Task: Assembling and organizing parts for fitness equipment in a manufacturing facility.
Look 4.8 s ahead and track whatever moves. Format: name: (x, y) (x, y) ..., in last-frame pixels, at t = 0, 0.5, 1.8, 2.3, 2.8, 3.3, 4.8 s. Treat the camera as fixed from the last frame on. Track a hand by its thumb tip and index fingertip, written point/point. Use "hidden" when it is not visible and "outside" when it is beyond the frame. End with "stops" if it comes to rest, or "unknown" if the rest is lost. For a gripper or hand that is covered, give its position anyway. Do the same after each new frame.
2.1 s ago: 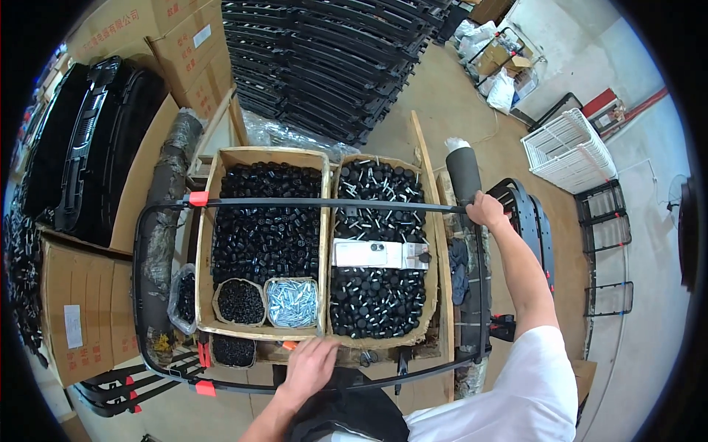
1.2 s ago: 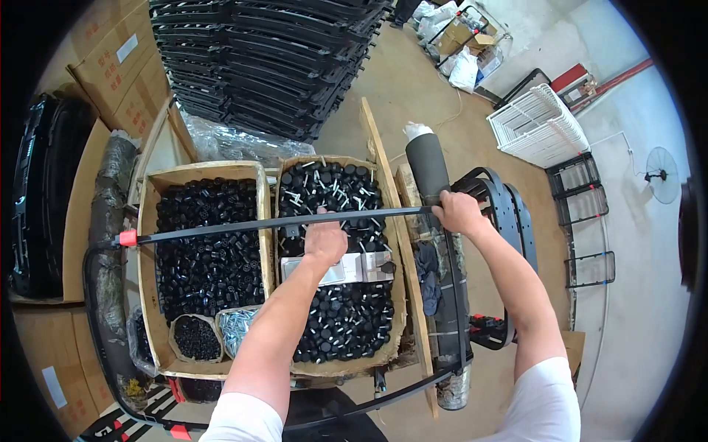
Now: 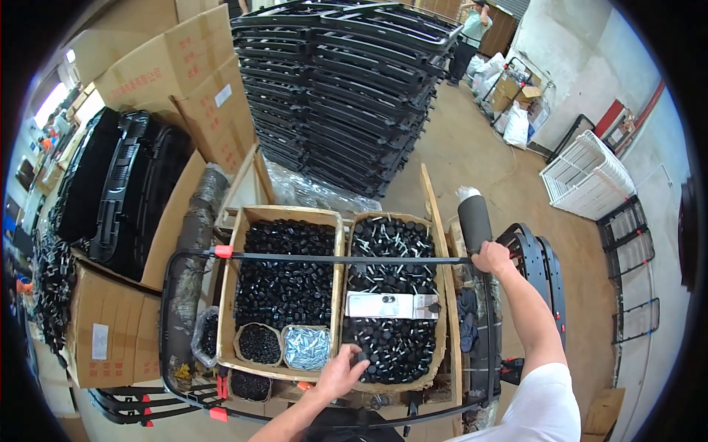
black knob bolts: (358, 357) (346, 375) (343, 366) (314, 361) (305, 370) (326, 359) hidden
left hand: (368, 362)/(356, 350) (355, 380)/(341, 367) (348, 372)/(339, 359) (316, 367)/(313, 353) (289, 361)/(310, 352) (328, 362)/(327, 354) (168, 373)/(171, 365)
right hand: (477, 250)/(487, 253) (474, 254)/(484, 258) (491, 269)/(500, 267) (477, 243)/(487, 248) (473, 248)/(486, 249) (446, 264)/(453, 254) (388, 291)/(388, 293)

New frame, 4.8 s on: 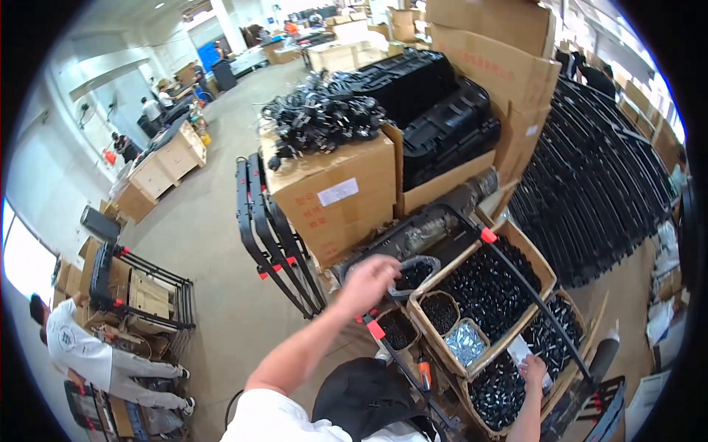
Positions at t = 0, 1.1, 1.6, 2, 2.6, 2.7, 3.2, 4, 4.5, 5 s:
black-handled scissors: hidden hidden hidden outside outside outside (421, 413) (347, 206) (303, 98) (287, 109)
left hand: (391, 269)/(397, 266) (293, 121)/(293, 111) (255, 120)/(263, 120) (268, 113)/(274, 110) (253, 107)/(260, 100) (262, 112)/(266, 105) (283, 120)/(288, 117) (302, 120)/(303, 122) (303, 121)/(305, 124) (297, 119)/(298, 121)
right hand: (528, 356)/(526, 358) (472, 363)/(475, 361) (475, 361)/(476, 365) (468, 402)/(468, 404) outside outside outside/(437, 440) (362, 236)/(368, 202) (331, 115)/(327, 100) (318, 117)/(324, 118)

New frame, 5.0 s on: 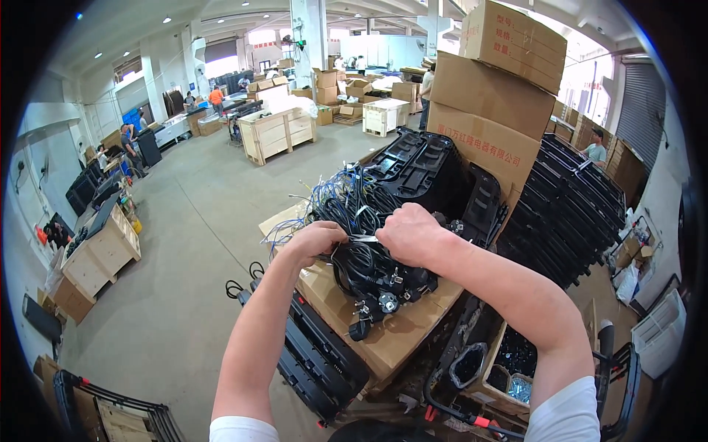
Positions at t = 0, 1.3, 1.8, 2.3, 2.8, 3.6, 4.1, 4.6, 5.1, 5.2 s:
black-handled scissors: (371, 238) (385, 209) (369, 210) (424, 176) (447, 197) (425, 192) (518, 236) outside outside outside
white plastic tie strips: (348, 236) (359, 208) (359, 205) (295, 168) (398, 192) (391, 201) (295, 170) (383, 312) (467, 437) outside
left hand: (346, 239)/(348, 242) (358, 214)/(357, 212) (362, 216)/(357, 217) (295, 157)/(298, 163) (399, 210)/(391, 206) (393, 213)/(387, 217) (266, 127)/(276, 128) (298, 287)/(309, 281) (455, 433)/(451, 438) (458, 440)/outside
right hand: (397, 244)/(402, 243) (407, 219)/(409, 221) (388, 222)/(393, 221) (437, 193)/(437, 184) (457, 214)/(452, 204) (430, 211)/(430, 212) (518, 252)/(517, 238) outside outside outside/(518, 441)

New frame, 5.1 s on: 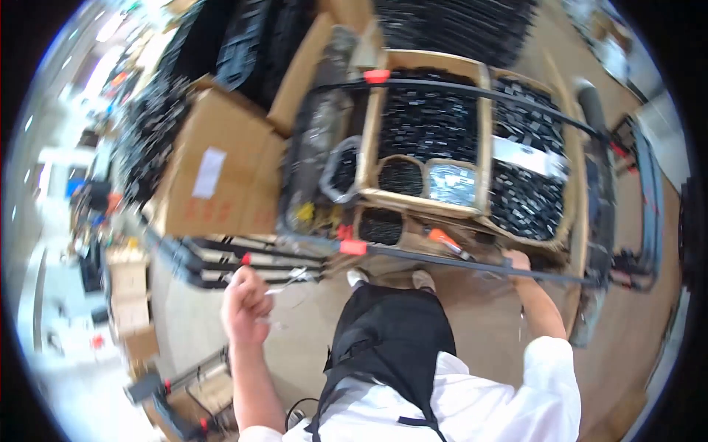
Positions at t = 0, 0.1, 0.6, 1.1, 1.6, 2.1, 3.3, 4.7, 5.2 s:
white plastic tie strips: (288, 283) (293, 292) (277, 331) (225, 366) (202, 333) (169, 289) (140, 312) hidden hidden
left hand: (246, 283)/(248, 289) (252, 291)/(257, 297) (251, 335)/(254, 337) (205, 364)/(206, 366) (199, 342)/(199, 340) (258, 370)/(261, 370) (184, 350)/(186, 351) (143, 346)/(147, 344) (147, 331)/(149, 329)
right hand: (502, 260)/(504, 257) (507, 258)/(507, 251) (322, 335)/(302, 305) (233, 365)/(241, 367) (200, 323)/(204, 327) (168, 284)/(171, 286) (138, 307)/(140, 305) (112, 339)/(113, 339) (137, 342)/(141, 343)

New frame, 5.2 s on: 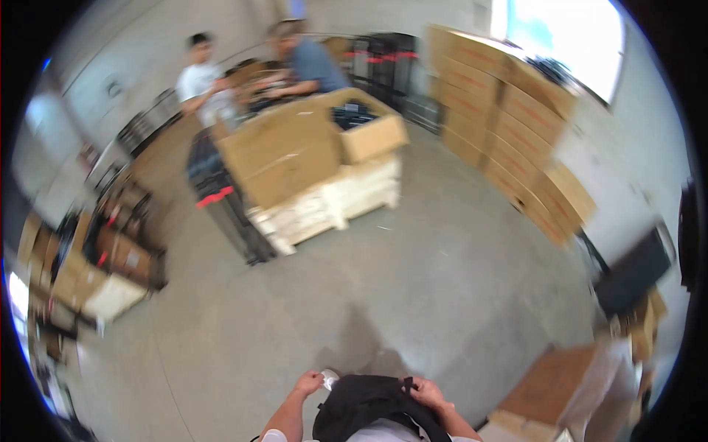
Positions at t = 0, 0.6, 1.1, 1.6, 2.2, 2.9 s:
left hand: (323, 377)/(322, 379) (245, 397)/(251, 398) (196, 338)/(202, 339) (156, 279)/(160, 283) (154, 256)/(157, 259) (127, 203)/(129, 205)
right hand: (406, 388)/(406, 381) (353, 322)/(354, 318) (197, 248)/(201, 251) (200, 233)/(203, 231) (174, 182)/(174, 183) (155, 174)/(156, 175)

